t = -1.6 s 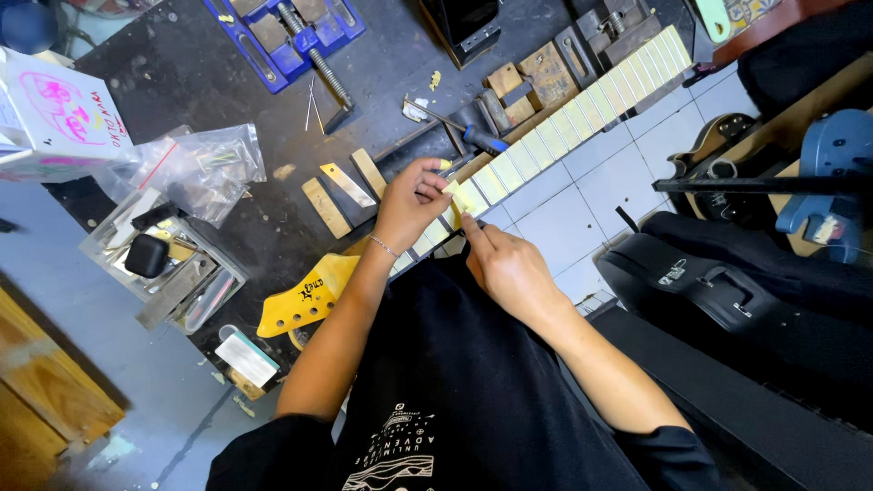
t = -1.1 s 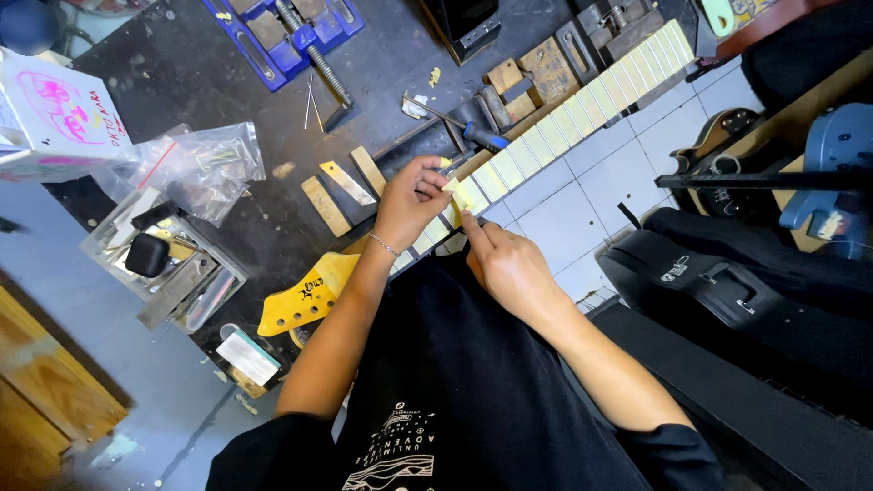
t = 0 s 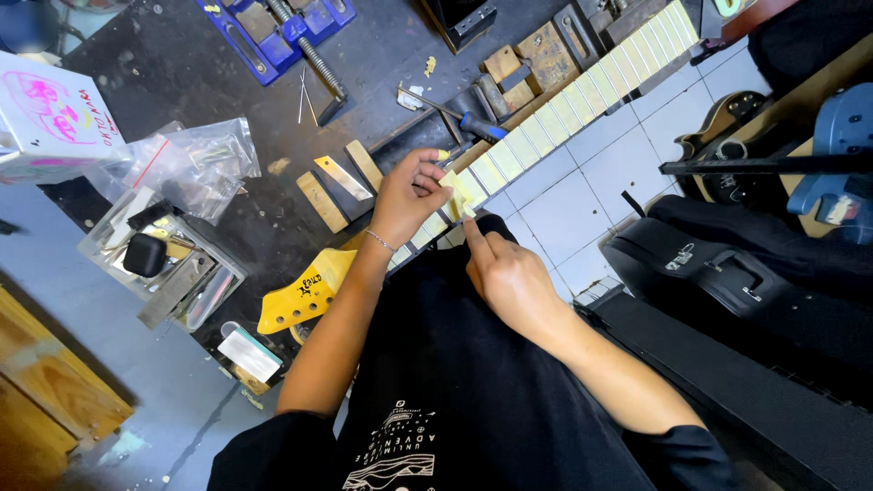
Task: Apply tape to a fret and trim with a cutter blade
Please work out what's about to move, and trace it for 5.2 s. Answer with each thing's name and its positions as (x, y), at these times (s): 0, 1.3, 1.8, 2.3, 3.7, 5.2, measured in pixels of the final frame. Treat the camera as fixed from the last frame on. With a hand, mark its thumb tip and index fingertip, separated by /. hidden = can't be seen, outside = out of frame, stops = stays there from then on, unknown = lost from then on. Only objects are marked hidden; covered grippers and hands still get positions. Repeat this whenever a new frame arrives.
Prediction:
steel cutter blade: (462, 213) (479, 228) (568, 189) (549, 162) (534, 170) (534, 170)
strip of yellow masking tape: (458, 194) (459, 195) (462, 192) (452, 182) (480, 190) (478, 187)
left hand: (450, 193)/(440, 159) (453, 191)/(440, 157) (463, 193)/(464, 171) (443, 162)/(439, 132) (470, 201)/(469, 176) (471, 165)/(464, 148)
right hand: (476, 251)/(467, 221) (491, 268)/(484, 239) (576, 214)/(576, 189) (545, 172)/(554, 150) (500, 188)/(481, 182) (494, 198)/(487, 211)

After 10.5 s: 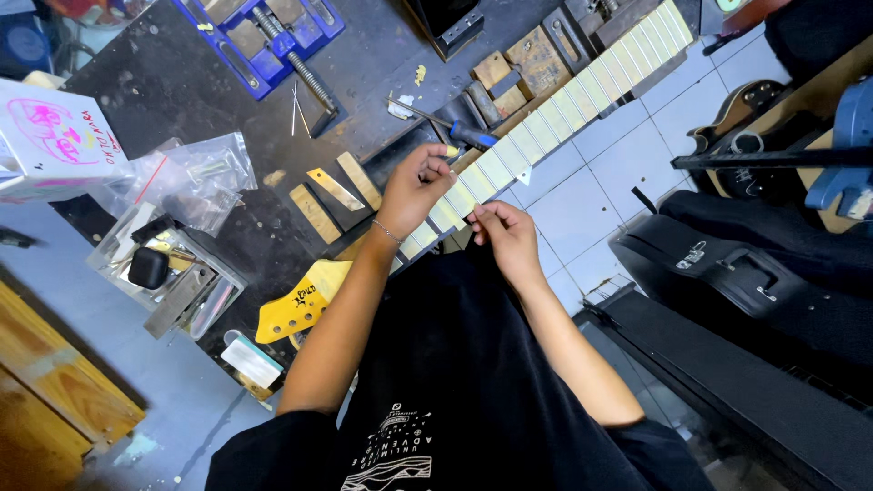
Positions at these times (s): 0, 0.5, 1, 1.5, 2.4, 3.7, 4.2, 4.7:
left hand: (452, 178)/(449, 155) (450, 177)/(444, 149) (452, 182)/(449, 152) (453, 186)/(448, 152) (460, 191)/(451, 161) (466, 196)/(460, 159) (471, 205)/(457, 163) (456, 187)/(452, 161)

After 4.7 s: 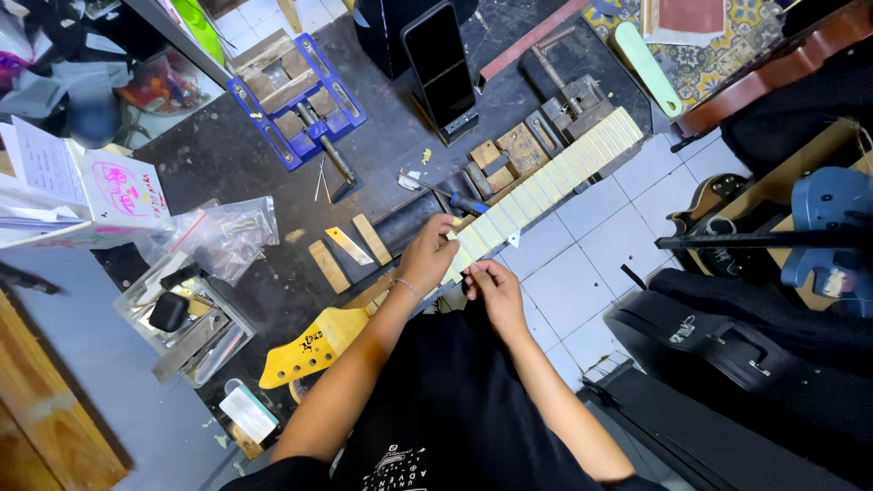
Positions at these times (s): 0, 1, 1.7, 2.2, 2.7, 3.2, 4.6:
left hand: (454, 244)/(452, 223) (452, 232)/(450, 217) (455, 244)/(470, 216) (472, 272)/(454, 224) (468, 262)/(454, 221) (474, 269)/(457, 219) (476, 265)/(460, 216)
right hand: (475, 267)/(466, 272) (473, 266)/(465, 272) (473, 265)/(466, 275) (490, 253)/(482, 276) (455, 248)/(452, 267) (479, 249)/(474, 256) (489, 272)/(483, 267)

